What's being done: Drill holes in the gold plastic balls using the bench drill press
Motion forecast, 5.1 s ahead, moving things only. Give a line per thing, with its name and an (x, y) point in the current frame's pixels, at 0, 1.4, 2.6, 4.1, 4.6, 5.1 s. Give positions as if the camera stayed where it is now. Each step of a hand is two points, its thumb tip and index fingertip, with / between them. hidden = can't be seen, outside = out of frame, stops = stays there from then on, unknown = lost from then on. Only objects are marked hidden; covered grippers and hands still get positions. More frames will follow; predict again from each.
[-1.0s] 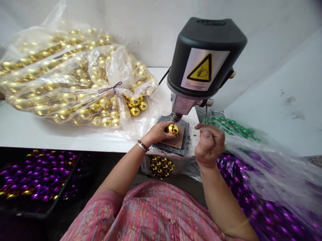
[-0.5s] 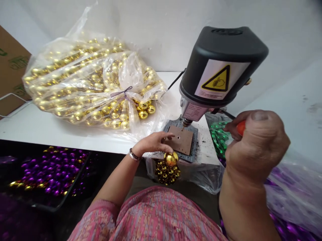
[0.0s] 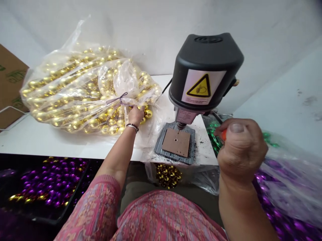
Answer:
drill press feed lever with orange grip: (221, 126) (223, 127) (214, 129) (221, 126) (223, 127) (226, 126)
gold plastic ball: (141, 118) (177, 137) (178, 137) hidden hidden hidden
gold plastic ball: hidden (146, 131) (146, 131) (153, 132) (173, 136) (179, 137)
left hand: (145, 107)/(143, 109) (179, 144)/(178, 130) (181, 143)/(179, 135) (155, 137)/(153, 126) (176, 138)/(175, 135) (181, 140)/(178, 135)
right hand: (232, 124)/(217, 131) (228, 132)/(213, 134) (211, 143)/(206, 139) (233, 127)/(216, 131) stops

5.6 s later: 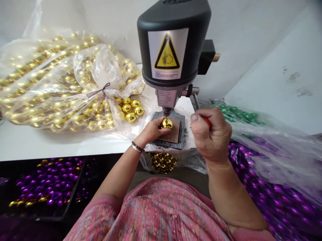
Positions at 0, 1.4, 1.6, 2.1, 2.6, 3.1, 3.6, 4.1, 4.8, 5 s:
gold plastic ball: (167, 124) (162, 172) hidden hidden hidden hidden hidden hidden hidden hidden
gold plastic ball: (131, 117) hidden (131, 115) (146, 120) (161, 124) (160, 124) (166, 124) stops
left hand: (170, 129)/(169, 122) (138, 117)/(138, 112) (134, 118)/(132, 111) (149, 124)/(151, 117) (162, 131)/(163, 117) (163, 128)/(160, 117) (167, 131)/(168, 121) (169, 131)/(169, 123) stops
right hand: (193, 116)/(190, 120) (209, 97)/(198, 109) (207, 101)/(197, 111) (205, 104)/(194, 112) (203, 107)/(194, 113) (204, 108)/(193, 115) (202, 109)/(193, 115) (194, 117)/(190, 120) (191, 126)/(188, 124) (200, 115)/(192, 117)

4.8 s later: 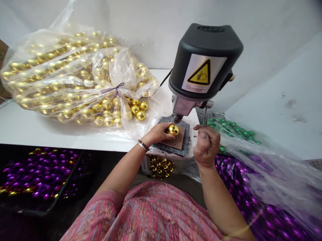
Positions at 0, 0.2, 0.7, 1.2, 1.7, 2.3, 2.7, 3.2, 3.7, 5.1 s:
drill press feed lever with orange grip: (205, 122) (212, 119) (216, 114) (216, 114) (217, 114) (218, 114) (219, 114) (220, 114) (213, 117) (217, 112)
gold plastic ball: (174, 130) (174, 130) (164, 166) hidden hidden hidden hidden hidden hidden hidden
gold plastic ball: (141, 116) (141, 116) (141, 116) (150, 118) (166, 128) (166, 126) (171, 127) (177, 129) (176, 129) hidden
left hand: (174, 137)/(176, 130) (174, 137)/(175, 129) (157, 127)/(158, 119) (151, 124)/(150, 113) (165, 133)/(166, 123) (166, 134)/(164, 119) (169, 134)/(168, 123) (174, 135)/(174, 129) (174, 137)/(175, 129) (141, 114)/(143, 108)
right hand: (201, 135)/(198, 132) (215, 125)/(205, 126) (229, 111)/(214, 119) (225, 117)/(211, 122) (223, 118)/(210, 122) (224, 119)/(209, 123) (223, 119)/(210, 123) (222, 120)/(210, 124) (208, 126)/(204, 130) (231, 103)/(217, 117)

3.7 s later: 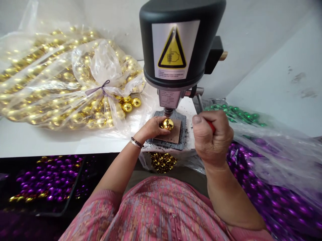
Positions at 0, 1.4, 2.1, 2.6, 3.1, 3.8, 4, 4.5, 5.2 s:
drill press feed lever with orange grip: (202, 108) (204, 102) (204, 105) (205, 103) (217, 82) (203, 102) (203, 107) (200, 111) (204, 104)
gold plastic ball: (127, 107) (127, 107) (138, 117) (159, 123) (164, 123) (168, 125) stops
left hand: (170, 132)/(170, 124) (132, 113)/(134, 106) (138, 118)/(139, 112) (161, 127)/(160, 118) (165, 128)/(164, 118) (169, 131)/(171, 122) (169, 131)/(170, 123) (168, 132)/(170, 121) (168, 132)/(169, 120)
right hand: (196, 119)/(193, 124) (217, 90)/(205, 108) (213, 102)/(200, 112) (211, 106)/(198, 114) (242, 25)/(228, 82) (206, 109)/(200, 120) (201, 117)/(194, 122) (197, 124)/(191, 124) (209, 106)/(199, 113)

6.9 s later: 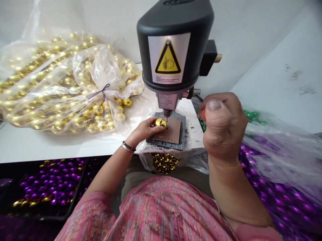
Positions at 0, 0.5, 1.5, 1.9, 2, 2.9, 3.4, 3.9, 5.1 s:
drill press feed lever with orange grip: (202, 102) (202, 101) (196, 112) (202, 97) (203, 97) (201, 103) (204, 108) (201, 108) (200, 107)
clear plastic bag of gold balls: (68, 85) (68, 85) (68, 85) (68, 85) (68, 85) (69, 88) (72, 93) (70, 91) (70, 91)
gold plastic ball: (160, 124) (168, 125) (167, 125) (164, 127) (162, 133) hidden hidden hidden hidden
gold plastic ball: hidden hidden hidden hidden hidden hidden (132, 122) (141, 125) (153, 142)
left hand: (164, 128)/(162, 123) (168, 131)/(168, 120) (169, 133)/(169, 122) (168, 133)/(165, 123) (167, 140)/(165, 131) (71, 87)/(77, 88) (90, 107)/(87, 95) (144, 131)/(144, 121) (151, 138)/(157, 138)
right hand: (213, 102)/(197, 109) (210, 104)/(198, 111) (192, 128)/(188, 125) (217, 86)/(205, 106) (220, 76)/(208, 100) (208, 101)/(200, 109) (204, 113)/(197, 114) (204, 111)/(197, 116) (205, 113)/(194, 117)

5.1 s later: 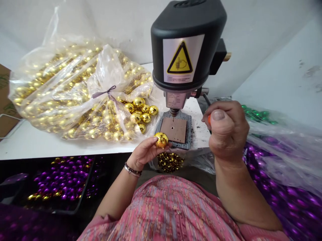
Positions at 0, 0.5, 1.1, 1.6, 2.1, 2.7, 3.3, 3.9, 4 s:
drill press feed lever with orange grip: (209, 105) (211, 103) (214, 103) (218, 92) (217, 71) (225, 79) (206, 106) (202, 112) (203, 111)
gold plastic ball: (161, 140) (169, 123) (173, 122) (171, 123) (173, 122) (176, 124) (174, 124) stops
left hand: (158, 136)/(163, 137) (170, 125)/(164, 120) (174, 127)/(170, 121) (172, 126)/(169, 122) (172, 126)/(170, 121) (176, 130)/(173, 118) stops
right hand: (215, 111)/(203, 116) (214, 112)/(203, 115) (213, 113)/(206, 117) (231, 71)/(223, 99) outside/(236, 38) (240, 40)/(226, 73) (202, 112)/(208, 130) (198, 122)/(194, 126) (202, 119)/(196, 125)

